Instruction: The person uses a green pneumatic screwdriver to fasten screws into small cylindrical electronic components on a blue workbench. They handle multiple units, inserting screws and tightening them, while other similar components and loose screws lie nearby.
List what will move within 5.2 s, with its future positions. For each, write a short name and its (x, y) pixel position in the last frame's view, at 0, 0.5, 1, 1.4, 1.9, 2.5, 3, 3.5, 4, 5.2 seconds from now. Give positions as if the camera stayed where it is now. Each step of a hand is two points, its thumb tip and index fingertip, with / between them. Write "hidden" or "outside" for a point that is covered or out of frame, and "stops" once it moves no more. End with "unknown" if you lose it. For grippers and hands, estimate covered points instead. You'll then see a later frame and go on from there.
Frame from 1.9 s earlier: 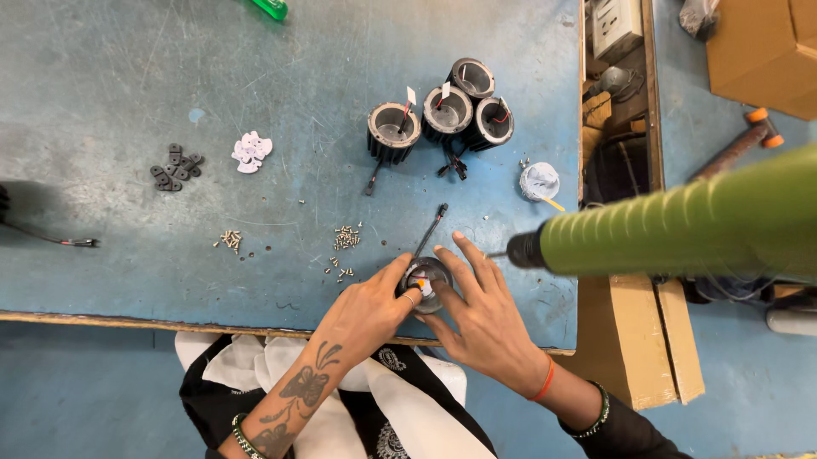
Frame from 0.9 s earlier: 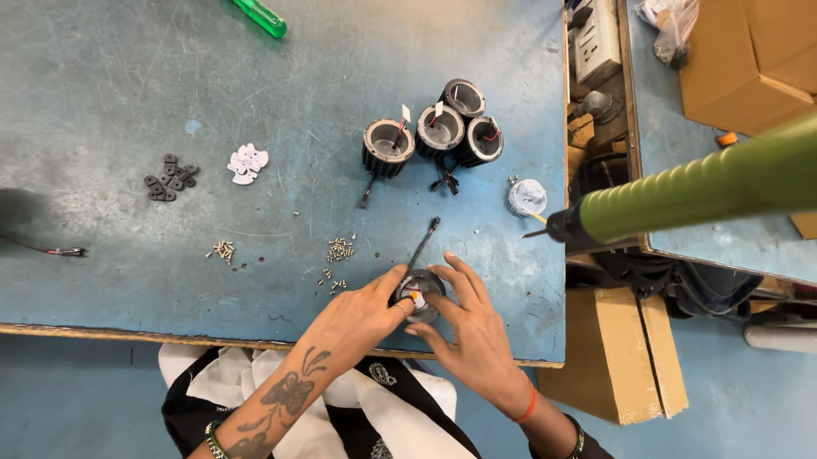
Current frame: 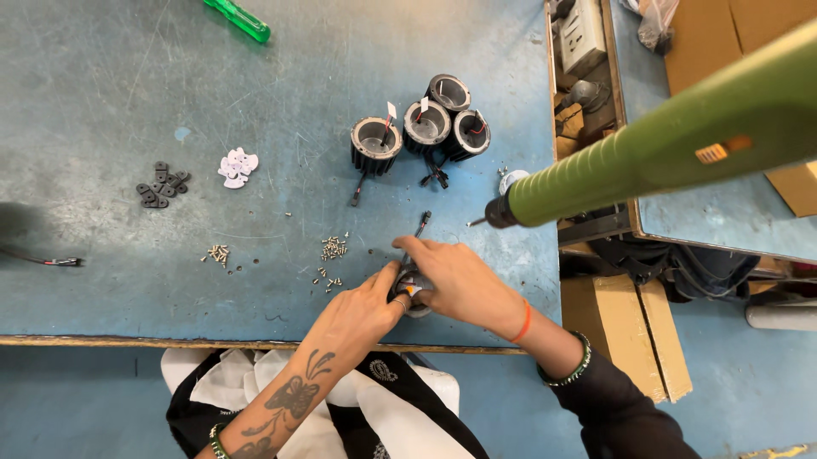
green pneumatic screwdriver: (670, 147) (670, 147) (670, 147) (670, 147) (670, 147) (670, 147) (670, 147) (670, 147) (670, 147) (648, 312)
black cylindrical housing with LED and cable: (412, 291) (413, 287) (412, 289) (406, 295) (405, 297) (414, 288) (413, 290) (412, 296) (410, 288) (423, 275)
left hand: (382, 311)/(400, 294) (382, 308)/(399, 288) (378, 314)/(392, 297) (374, 319)/(387, 305) (373, 320)/(387, 306) (380, 311)/(394, 297) (384, 316)/(396, 298) (381, 324)/(395, 301) (378, 315)/(395, 296) (390, 302)/(405, 286)
right hand: (417, 293)/(398, 241) (423, 293)/(401, 247) (416, 292)/(407, 266) (416, 303)/(397, 270) (411, 302)/(400, 271) (418, 283)/(420, 252) (418, 321)/(416, 279) (414, 328)/(414, 288) (583, 203)/(716, 128) (739, 396)/(650, 270)

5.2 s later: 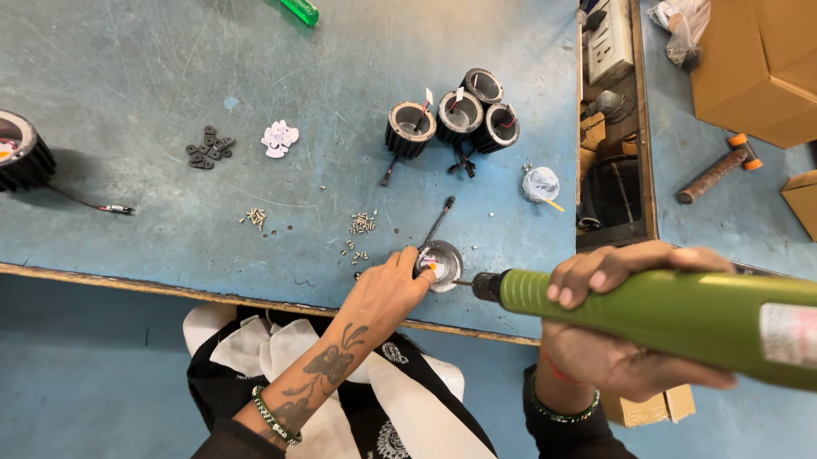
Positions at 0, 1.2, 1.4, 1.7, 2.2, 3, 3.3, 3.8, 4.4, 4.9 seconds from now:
green pneumatic screwdriver: (664, 312) (625, 346) (626, 356) (629, 358) (636, 358) (633, 339) (644, 306) (632, 282) (600, 290) (597, 302)
left hand: (405, 290)/(421, 275) (412, 300)/(424, 283) (412, 300)/(424, 283) (412, 300)/(425, 280) (420, 299)/(430, 277) (420, 299)/(428, 275) (417, 297)/(431, 274) (409, 296)/(425, 268) stops
right hand: (755, 389)/(672, 264) (639, 399)/(612, 290) (645, 409)/(614, 300) (650, 416)/(616, 304) (662, 415)/(633, 302) (654, 398)/(631, 285) (675, 362)/(636, 251) (670, 334)/(617, 228) (631, 341)/(587, 241) (623, 352)/(589, 251)

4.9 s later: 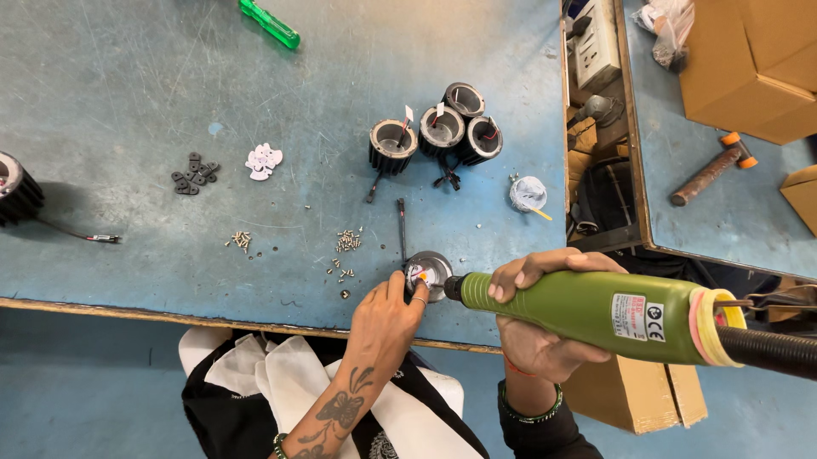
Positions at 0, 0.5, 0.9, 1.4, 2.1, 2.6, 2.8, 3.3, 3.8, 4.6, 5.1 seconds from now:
green pneumatic screwdriver: (590, 310) (649, 283) (647, 263) (650, 258) (582, 238) (577, 248) (573, 249) (568, 259) (549, 258) (544, 258) (530, 258)
left hand: (404, 308)/(418, 280) (399, 305)/(416, 285) (400, 302)/(421, 279) (442, 277)/(435, 262) (369, 279)/(380, 259) (418, 306)/(414, 279) (404, 305)/(407, 277) (397, 305)/(405, 287) stops
right hand: (607, 364)/(573, 261) (683, 337)/(635, 235) (654, 315)/(622, 229) (680, 305)/(636, 217) (593, 282)/(559, 207) (580, 296)/(547, 213) (580, 295)/(546, 216) (574, 306)/(541, 220) (551, 307)/(540, 208) (547, 305)/(533, 212) (540, 309)/(513, 217)

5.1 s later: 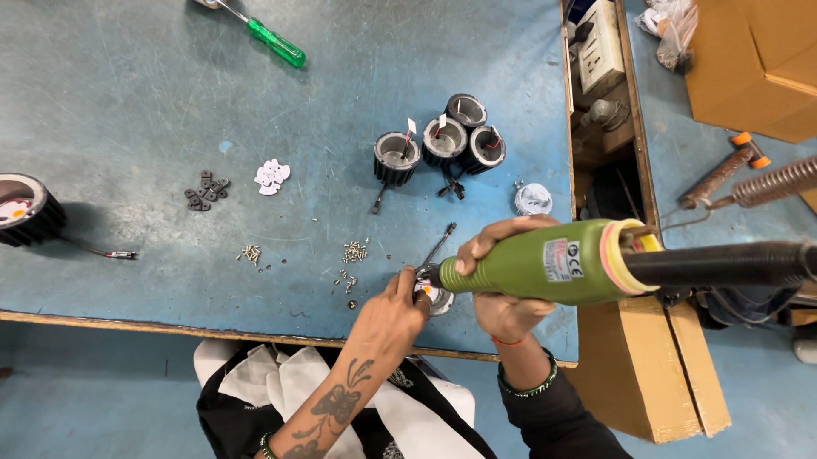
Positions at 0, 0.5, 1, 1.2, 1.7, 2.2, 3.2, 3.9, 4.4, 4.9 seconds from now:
right hand: (547, 317)/(518, 224) (544, 314)/(512, 220) (538, 302)/(512, 220) (535, 306)/(511, 224) (533, 297)/(513, 220) (541, 302)/(522, 219) (551, 306)/(529, 221) (540, 302)/(521, 220) stops

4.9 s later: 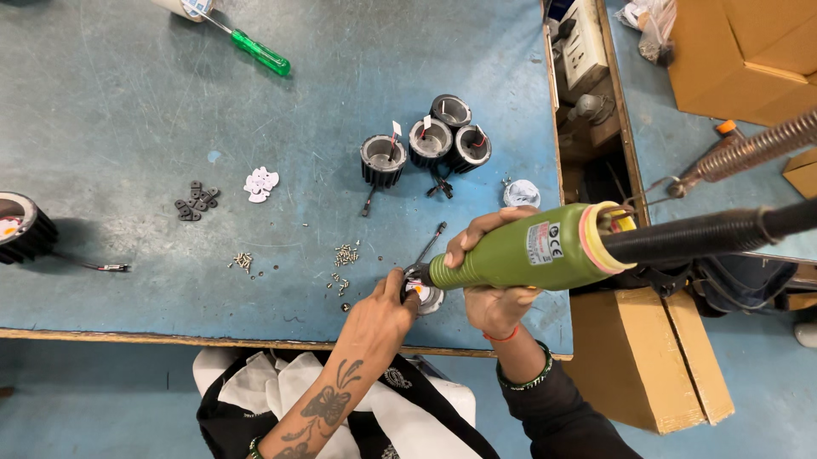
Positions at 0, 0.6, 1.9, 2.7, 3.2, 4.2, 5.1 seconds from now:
green pneumatic screwdriver: (521, 251) (526, 255) (609, 127) stops
black cylindrical housing with LED and cable: (423, 291) (422, 291) (422, 296) (425, 298) (426, 290) (438, 269) (424, 269)
left hand: (396, 315)/(407, 296) (395, 315)/(408, 296) (397, 323)/(407, 303) (402, 322)/(408, 303) (405, 318)/(411, 301) (417, 291)/(420, 280) (413, 283)/(409, 273)
right hand: (528, 301)/(504, 217) (533, 301)/(511, 217) (427, 333)/(433, 295) (432, 328)/(428, 299) (433, 323)/(429, 292) (363, 234)/(358, 229) (479, 274)/(482, 257)

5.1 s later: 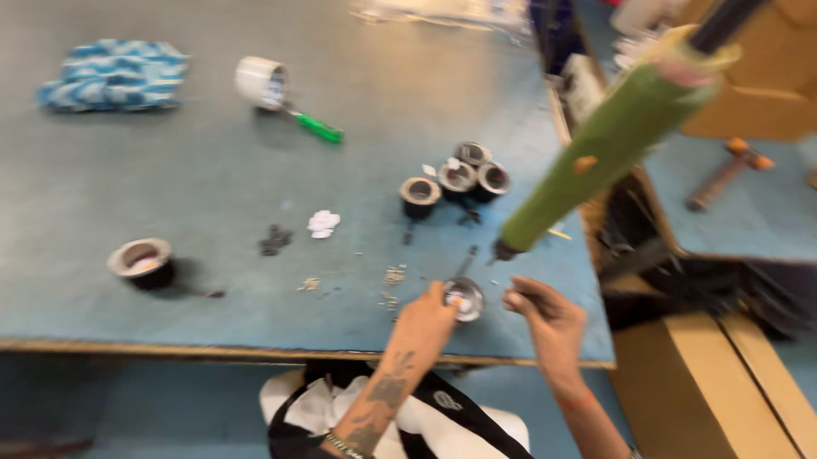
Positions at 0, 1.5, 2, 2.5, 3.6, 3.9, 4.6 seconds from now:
green pneumatic screwdriver: (600, 153) (600, 153) (600, 153) (600, 153) (600, 153) (600, 153) (653, 202)
small metal screw: hidden (491, 273) (493, 316) (516, 311) (533, 292) (509, 275) hidden
left hand: (453, 314)/(449, 305) (447, 329)/(443, 315) (450, 321)/(441, 309) (449, 320)/(442, 307) (443, 325)/(438, 311) (444, 326)/(441, 311) (454, 331)/(448, 321)
right hand: (515, 298)/(516, 282) (496, 272)/(492, 250) (501, 322)/(489, 301) (522, 316)/(513, 294) (537, 299)/(535, 280) (520, 275)/(512, 252) (665, 243)/(596, 184)

